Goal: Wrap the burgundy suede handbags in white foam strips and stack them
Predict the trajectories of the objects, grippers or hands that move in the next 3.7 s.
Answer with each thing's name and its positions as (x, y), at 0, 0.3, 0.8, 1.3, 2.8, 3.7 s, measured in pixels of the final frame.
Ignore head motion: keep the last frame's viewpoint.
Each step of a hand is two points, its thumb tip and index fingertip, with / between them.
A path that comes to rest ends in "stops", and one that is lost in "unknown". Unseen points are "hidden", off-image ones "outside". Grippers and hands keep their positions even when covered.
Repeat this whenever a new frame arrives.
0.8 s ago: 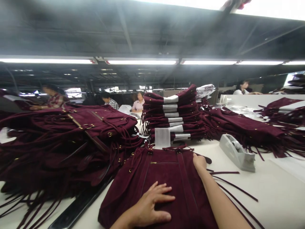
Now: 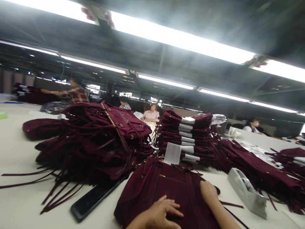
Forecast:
burgundy suede handbag: (167, 194) (169, 196) (170, 201) (169, 190) (171, 212) (170, 210)
left hand: outside/(184, 217) outside/(184, 215) (159, 193)/(167, 189) (143, 184)/(141, 178) (135, 184)/(133, 191) (129, 197)/(122, 199)
right hand: (204, 185)/(200, 189) (198, 180)/(194, 182) (204, 178)/(201, 176) (200, 178)/(196, 177) stops

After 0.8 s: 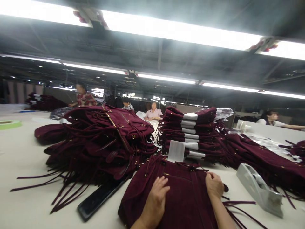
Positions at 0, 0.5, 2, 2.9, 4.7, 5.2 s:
burgundy suede handbag: (175, 198) (173, 188) (176, 210) (175, 209) (172, 205) (171, 205)
left hand: (162, 192)/(171, 188) (146, 183)/(145, 176) (138, 183)/(137, 190) (132, 196)/(126, 198) unknown
right hand: (211, 175)/(208, 173) (206, 175)/(202, 174) (207, 177)/(201, 175) (205, 176)/(200, 176) (187, 182)/(183, 180) (188, 183)/(183, 181)

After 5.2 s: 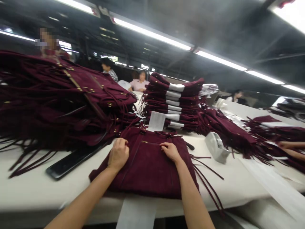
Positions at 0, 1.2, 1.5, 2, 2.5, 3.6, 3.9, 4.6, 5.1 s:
burgundy suede handbag: (145, 164) (148, 166) (147, 163) (147, 162) (149, 165) (152, 160) (154, 162) (144, 163) (144, 163)
white foam strip: (137, 213) (137, 213) (137, 213) (137, 213) (137, 213) (137, 213) (137, 213) (137, 213) (156, 123)
left hand: (125, 147)/(128, 146) (126, 138)/(123, 138) (123, 138)/(125, 135) (130, 132)/(129, 132) (128, 132)/(126, 132) (136, 138)/(136, 132) (144, 137)/(146, 133) (157, 166)/(162, 158) (157, 165)/(162, 158)
right hand: (163, 148)/(159, 147) (161, 147)/(159, 147) (161, 147)/(159, 147) (161, 147)/(159, 147) (162, 147)/(159, 147) (177, 139)/(177, 138) (181, 138)/(181, 138) (162, 133)/(162, 132) (159, 126)/(162, 124)

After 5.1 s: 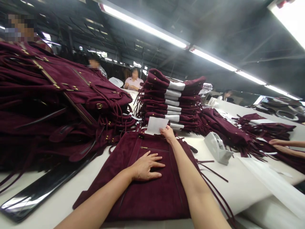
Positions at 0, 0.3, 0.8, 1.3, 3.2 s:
white foam strip: (157, 126) (154, 139) (155, 146) (156, 150) (160, 138)
left hand: (162, 178)/(166, 167) (159, 168)/(161, 163) (149, 157)/(156, 155) (152, 158)/(157, 156) (157, 142)/(160, 140)
right hand: (159, 128)/(161, 125) (158, 141)/(158, 140) (161, 154)/(156, 151) (169, 223)/(160, 217) (139, 154)/(134, 152)

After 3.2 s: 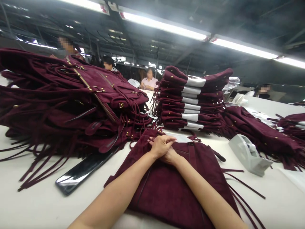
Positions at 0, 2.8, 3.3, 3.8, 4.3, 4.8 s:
white foam strip: (177, 137) hidden (170, 180) stops

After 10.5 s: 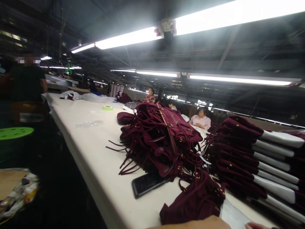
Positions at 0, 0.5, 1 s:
white foam strip: hidden (240, 225) outside

